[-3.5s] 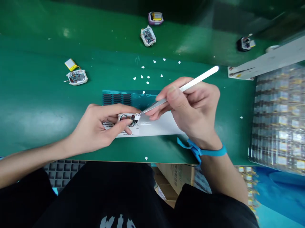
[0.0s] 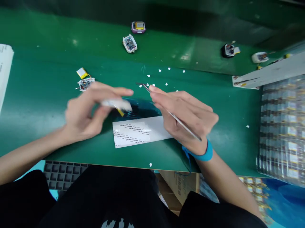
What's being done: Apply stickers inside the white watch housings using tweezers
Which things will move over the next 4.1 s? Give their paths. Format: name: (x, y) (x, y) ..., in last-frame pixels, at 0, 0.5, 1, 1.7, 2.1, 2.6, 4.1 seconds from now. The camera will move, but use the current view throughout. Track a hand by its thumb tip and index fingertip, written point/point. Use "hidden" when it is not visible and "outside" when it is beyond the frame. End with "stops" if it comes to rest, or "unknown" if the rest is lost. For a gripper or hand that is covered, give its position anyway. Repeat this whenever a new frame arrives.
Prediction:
metal tweezers: (172, 114) (158, 140) (147, 139) (146, 140) (153, 142) (156, 143) (168, 138)
white watch housing with battery: (117, 104) (122, 98) (113, 98) (119, 102) (120, 102) hidden (47, 38)
white watch housing with battery: (130, 44) (130, 44) (130, 44) (130, 44) (130, 44) (130, 44) (121, 113)
left hand: (117, 98)/(122, 99) (124, 99)/(123, 104) (118, 100)/(112, 105) (123, 105)/(112, 113) (130, 104)/(120, 109) unknown
right hand: (157, 104)/(146, 95) (145, 129)/(132, 128) (137, 129)/(128, 127) (137, 129)/(125, 128) (140, 131)/(128, 129) (147, 133)/(136, 127) (148, 127)/(140, 117)

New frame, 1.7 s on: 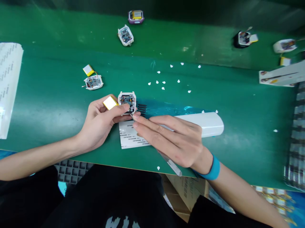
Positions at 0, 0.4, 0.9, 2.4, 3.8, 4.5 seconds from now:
metal tweezers: (156, 145) (164, 148) (168, 149) (185, 146) (161, 137) (162, 146)
white watch housing with battery: (127, 103) (128, 103) hidden (50, 31) stops
white watch housing with battery: (126, 35) (126, 35) (126, 35) (131, 115) (130, 122) (134, 128)
left hand: (131, 105)/(119, 114) (140, 105)/(127, 110) unknown
right hand: (146, 131)/(133, 130) (149, 134)/(136, 132) (158, 138)/(146, 130) (159, 130)/(152, 121) (140, 126)/(141, 126) (153, 124)/(144, 118)

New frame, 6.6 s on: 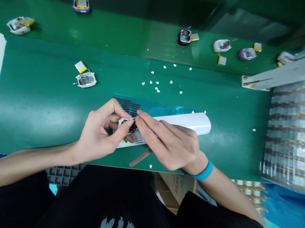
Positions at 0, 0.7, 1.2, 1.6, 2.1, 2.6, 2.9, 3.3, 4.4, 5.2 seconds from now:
metal tweezers: (150, 151) (166, 125) (179, 105) (165, 104) (167, 106) (167, 107) (168, 107) (166, 108) (171, 111) (171, 114)
white watch housing with battery: (129, 125) (133, 129) (135, 145) (131, 145) (131, 138) (131, 139) (131, 139) (132, 139) (133, 131) (133, 131)
white sticker backing sheet: (163, 130) (163, 130) (155, 137) (151, 134) (155, 129) (156, 129) (156, 129) (156, 129) (158, 131) (158, 131)
left hand: (136, 125)/(127, 123) (139, 137)/(141, 121) (139, 150)/(135, 147) (134, 141)/(132, 143) (135, 137)/(133, 134) (132, 138)/(130, 136) (133, 137)/(130, 135) (133, 137)/(130, 135) (136, 141)/(150, 130) (131, 131)/(145, 132)
right hand: (146, 133)/(135, 123) (139, 124)/(138, 124) (165, 95)/(149, 106) (155, 96)/(143, 105) (159, 98)/(156, 117) (155, 101)/(155, 120) (154, 103)/(153, 121) (154, 104)/(153, 121) (150, 109)/(145, 126) (154, 112)/(146, 121)

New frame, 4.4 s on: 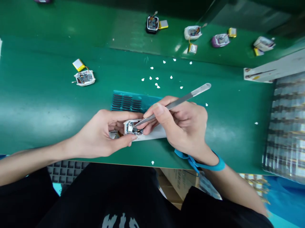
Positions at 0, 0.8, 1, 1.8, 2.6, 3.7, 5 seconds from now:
metal tweezers: (172, 106) (172, 108) (196, 92) (169, 100) (187, 104) (153, 141) (165, 136)
white watch housing with battery: (134, 128) (134, 128) (130, 109) (132, 112) (133, 125) (116, 98) (72, 23)
left hand: (137, 138)/(151, 127) (132, 128)/(146, 128) (127, 113)/(137, 108) (127, 112)/(135, 112) (124, 109)/(138, 113) (125, 104)/(114, 103) (89, 33)/(76, 20)
right hand: (151, 104)/(146, 122) (154, 107)/(146, 117) (167, 93)/(158, 103) (153, 101)/(146, 104) (171, 94)/(161, 85) (142, 130)/(132, 128) (150, 123)/(138, 119)

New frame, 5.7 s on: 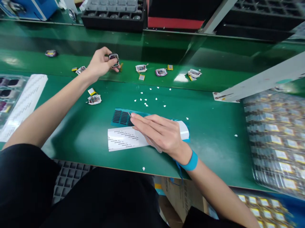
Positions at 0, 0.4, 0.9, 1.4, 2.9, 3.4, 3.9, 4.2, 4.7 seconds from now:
metal tweezers: (145, 133) (158, 130) (155, 133) (142, 144) (146, 134) (148, 131) (147, 139) (144, 140) (138, 143)
black watch housing with battery: (113, 60) (123, 111) (123, 118) (125, 121) (124, 129) stops
left hand: (123, 61)/(113, 58) (129, 111)/(128, 111) (125, 116)/(128, 116) (122, 120)/(127, 117) (130, 125)/(128, 127) (129, 126)/(130, 128) (128, 126)/(127, 125) (127, 127)/(127, 123) (126, 127)/(124, 122)
right hand: (137, 126)/(131, 120) (142, 125)/(135, 116) (142, 125)/(133, 118) (137, 132)/(130, 127) (134, 125)/(130, 123) (146, 116)/(139, 113) (139, 128)/(132, 121) (140, 131)/(130, 122) (136, 132)/(122, 117)

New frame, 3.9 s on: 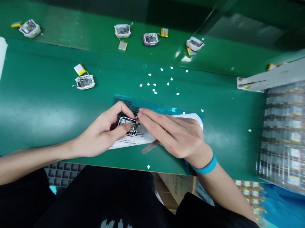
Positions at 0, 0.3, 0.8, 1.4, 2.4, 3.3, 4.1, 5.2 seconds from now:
metal tweezers: (158, 142) (155, 143) (148, 148) (150, 151) (199, 130) (177, 122) (173, 114) (171, 115)
black watch housing with battery: (128, 126) (128, 125) (128, 126) (128, 127) (136, 138) (135, 137) (131, 128) (130, 129)
white sticker backing sheet: (156, 130) (156, 130) (156, 130) (156, 130) (155, 131) (155, 130) (149, 136) (149, 136)
left hand: (132, 123)/(132, 121) (131, 124)/(132, 119) (131, 125)/(129, 120) (130, 126)/(127, 124) (131, 138)/(135, 138) (132, 138)/(134, 137) (138, 141)/(151, 123) (137, 143)/(146, 135)
right hand: (148, 125)/(138, 117) (149, 129)/(135, 117) (142, 130)/(127, 112) (145, 133)/(132, 120) (192, 114)/(159, 127) (167, 119)/(157, 129) (152, 109)/(137, 126) (149, 111)/(137, 125)

